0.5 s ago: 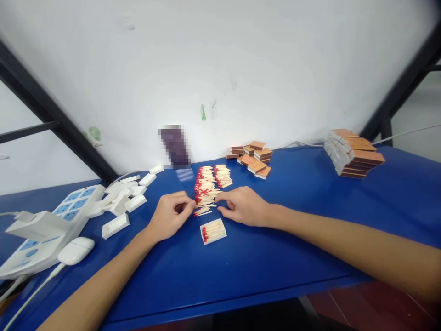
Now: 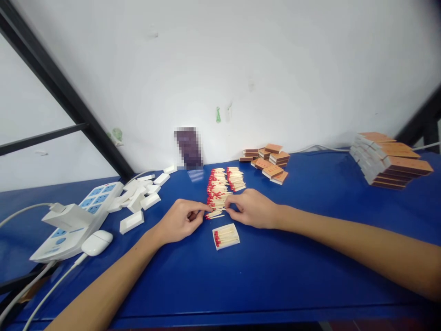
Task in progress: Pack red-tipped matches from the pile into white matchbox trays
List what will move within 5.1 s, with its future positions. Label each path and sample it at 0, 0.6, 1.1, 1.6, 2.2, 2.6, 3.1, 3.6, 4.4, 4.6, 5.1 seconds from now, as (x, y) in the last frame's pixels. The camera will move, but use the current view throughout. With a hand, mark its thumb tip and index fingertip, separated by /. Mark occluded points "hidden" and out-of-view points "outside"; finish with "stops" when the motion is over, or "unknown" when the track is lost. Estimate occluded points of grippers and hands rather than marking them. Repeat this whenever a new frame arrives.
left hand: (202, 215)/(213, 212) (205, 216)/(212, 216) (206, 216)/(213, 214) (203, 218)/(205, 218) (206, 216)/(209, 214) (203, 219)/(208, 214) (205, 219)/(206, 217) (206, 216)/(206, 215) (206, 215)/(207, 213) stops

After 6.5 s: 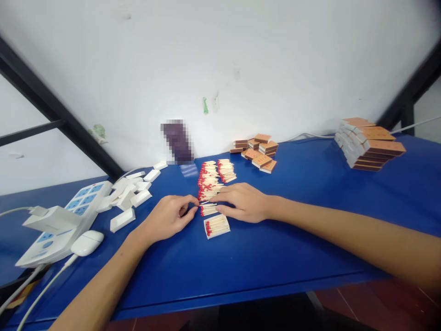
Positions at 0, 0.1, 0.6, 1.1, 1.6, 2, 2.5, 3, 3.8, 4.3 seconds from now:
left hand: (195, 209)/(198, 208) (195, 210)/(199, 208) (194, 209)/(199, 205) (198, 208)/(201, 206) (199, 208)/(201, 207) (201, 212)/(203, 208) (204, 215)/(202, 209) (203, 212)/(203, 210) stops
right hand: (217, 209)/(209, 204) (217, 209)/(210, 204) (217, 209)/(212, 207) (217, 209)/(212, 207) (218, 208)/(212, 206) (218, 207)/(214, 209) (218, 208)/(213, 207) (217, 211)/(213, 208) (219, 209)/(217, 210) (218, 208)/(217, 210)

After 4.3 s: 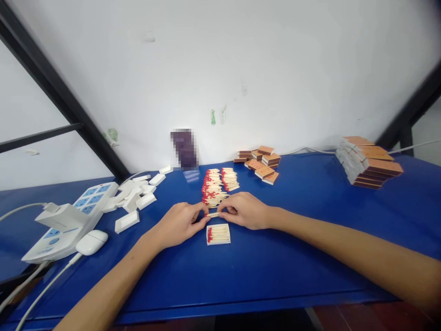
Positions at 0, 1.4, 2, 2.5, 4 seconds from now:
small bunch of red-tipped matches: (214, 214) (215, 214) (216, 213) (220, 228) (216, 223)
left hand: (210, 218)/(208, 217) (210, 217)/(207, 216) (208, 218)/(206, 217) (209, 236)/(210, 238) (209, 217)/(214, 218)
right hand: (222, 216)/(221, 217) (224, 215)/(223, 215) (226, 215)/(227, 218) (233, 231)/(235, 235) (224, 229)/(226, 233)

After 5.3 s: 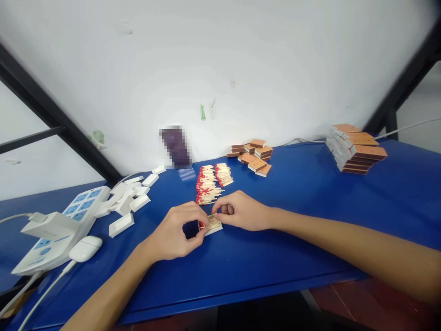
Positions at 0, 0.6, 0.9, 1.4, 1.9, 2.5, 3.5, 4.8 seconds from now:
left hand: (204, 229)/(210, 229) (200, 212)/(201, 219) (196, 212)/(198, 216) (201, 217)/(188, 227) (194, 209)/(181, 224) (192, 206)/(186, 218) (197, 204)/(202, 203) (185, 211)/(196, 208)
right hand: (218, 218)/(216, 221) (218, 216)/(219, 222) (219, 220)/(220, 224) (213, 227)/(211, 217) (224, 230)/(216, 220) (219, 234)/(213, 231) (225, 206)/(215, 205) (222, 210)/(207, 207)

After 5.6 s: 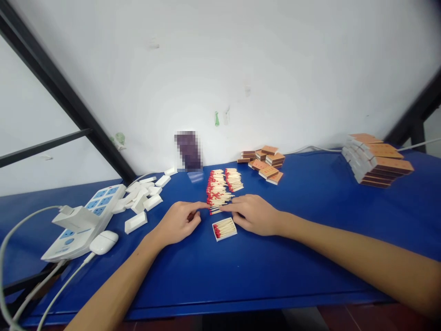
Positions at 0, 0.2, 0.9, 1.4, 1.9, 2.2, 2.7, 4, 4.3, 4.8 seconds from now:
left hand: (199, 214)/(211, 208) (198, 214)/(211, 210) (199, 216)/(211, 210) (199, 218)/(213, 213) (203, 215)/(212, 213) (207, 215)/(213, 212) (208, 216)/(213, 214) (202, 213)/(208, 214) (202, 215)/(211, 215) (201, 212)/(208, 208)

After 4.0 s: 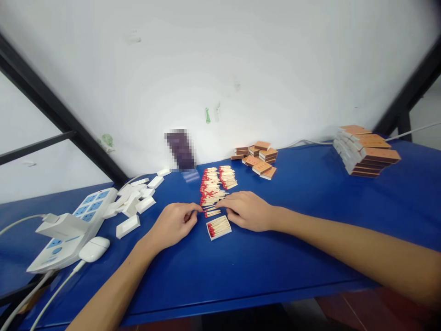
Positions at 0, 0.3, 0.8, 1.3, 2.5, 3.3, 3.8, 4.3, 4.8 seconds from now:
left hand: (196, 213)/(203, 213) (196, 215)/(205, 214) (195, 211)/(203, 208) (196, 211)/(202, 207) (199, 217)/(209, 213) (198, 218)/(209, 213) (197, 214)/(207, 205) (196, 214)/(208, 205) (197, 215)/(208, 208)

